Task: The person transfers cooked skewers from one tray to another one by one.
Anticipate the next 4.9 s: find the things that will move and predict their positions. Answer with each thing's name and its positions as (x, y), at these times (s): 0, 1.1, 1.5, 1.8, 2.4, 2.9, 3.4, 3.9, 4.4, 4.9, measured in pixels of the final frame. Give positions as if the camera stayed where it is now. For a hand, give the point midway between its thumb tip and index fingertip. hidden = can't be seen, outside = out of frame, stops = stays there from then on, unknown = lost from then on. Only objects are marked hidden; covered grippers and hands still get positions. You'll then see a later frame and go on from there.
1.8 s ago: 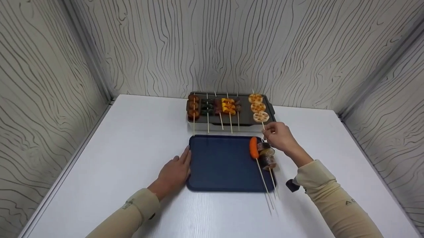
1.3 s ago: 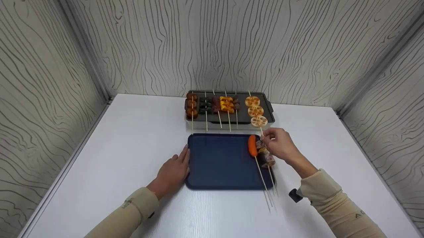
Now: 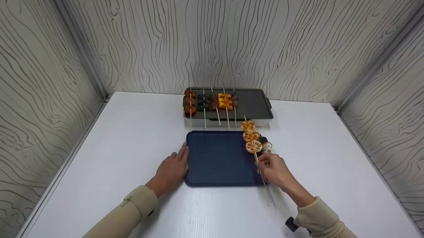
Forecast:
lotus root skewer: (251, 136) (248, 144) (246, 146) (243, 149) stops
right hand: (262, 169) (259, 177) (256, 178) (255, 180) (251, 182) (249, 181) (252, 183) (253, 183) (252, 184) (256, 180)

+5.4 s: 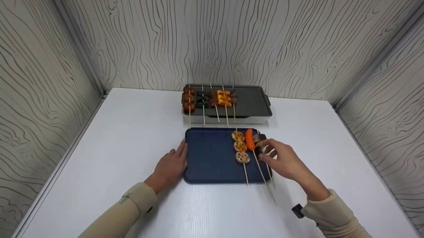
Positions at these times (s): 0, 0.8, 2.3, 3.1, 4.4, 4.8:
brown meat skewer: (234, 98) (234, 98) (236, 97) (244, 87) (239, 127) (236, 138)
right hand: (265, 157) (259, 111) (241, 120) (249, 120) (248, 163) (243, 172)

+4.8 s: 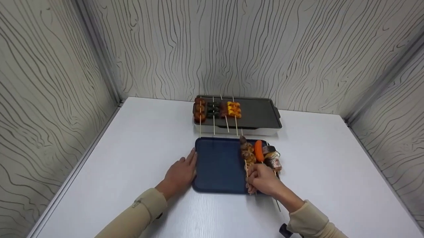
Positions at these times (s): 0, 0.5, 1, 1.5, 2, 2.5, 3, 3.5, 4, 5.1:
brown meat skewer: (245, 149) (240, 154) stops
yellow pieces skewer: (234, 110) (234, 110) (234, 110) (234, 110) (234, 110) (234, 110) (234, 110) (234, 110) (235, 108) (243, 101)
left hand: (201, 167) (201, 167) (201, 168) (200, 167) (201, 167) (201, 168) (217, 157) (246, 131) stops
right hand: (252, 183) (249, 188) (247, 188) (256, 181) (286, 176) (283, 188) stops

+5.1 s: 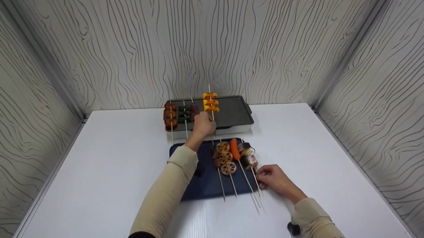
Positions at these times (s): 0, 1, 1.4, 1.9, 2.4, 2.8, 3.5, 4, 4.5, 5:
yellow pieces skewer: (211, 102) (211, 144) (210, 158) (208, 156) stops
red meat skewer: (195, 110) (195, 110) (195, 110) (195, 110) (195, 110) (195, 110) (195, 110) (195, 110) (195, 110) (201, 102)
left hand: (217, 132) (219, 176) (219, 187) (218, 186) (219, 186) (218, 186) (207, 136) (204, 129) (206, 132) (208, 131)

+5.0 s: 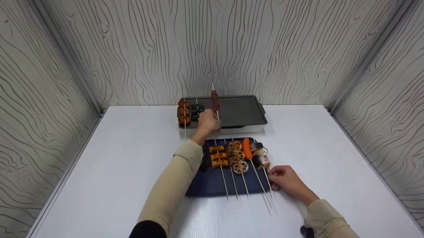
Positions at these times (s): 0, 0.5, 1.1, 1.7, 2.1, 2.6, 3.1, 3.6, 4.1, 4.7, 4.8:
red meat skewer: (215, 100) (216, 118) (215, 149) (207, 159) stops
left hand: (221, 129) (226, 149) (221, 182) (217, 191) (215, 189) (215, 180) (210, 144) (205, 120) (207, 126) (206, 130) (207, 130)

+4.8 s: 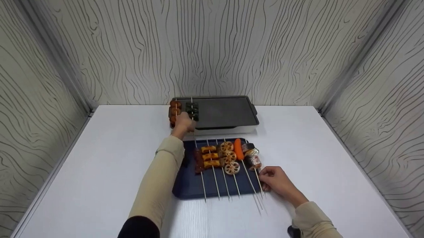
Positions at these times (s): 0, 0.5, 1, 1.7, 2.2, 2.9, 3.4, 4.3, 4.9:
green pepper skewer: (192, 111) (194, 104) (198, 105) (200, 124) (201, 145) (188, 157) stops
left hand: (198, 130) (198, 130) (205, 132) (208, 152) (207, 174) (197, 183) (198, 184) (185, 144) (181, 134)

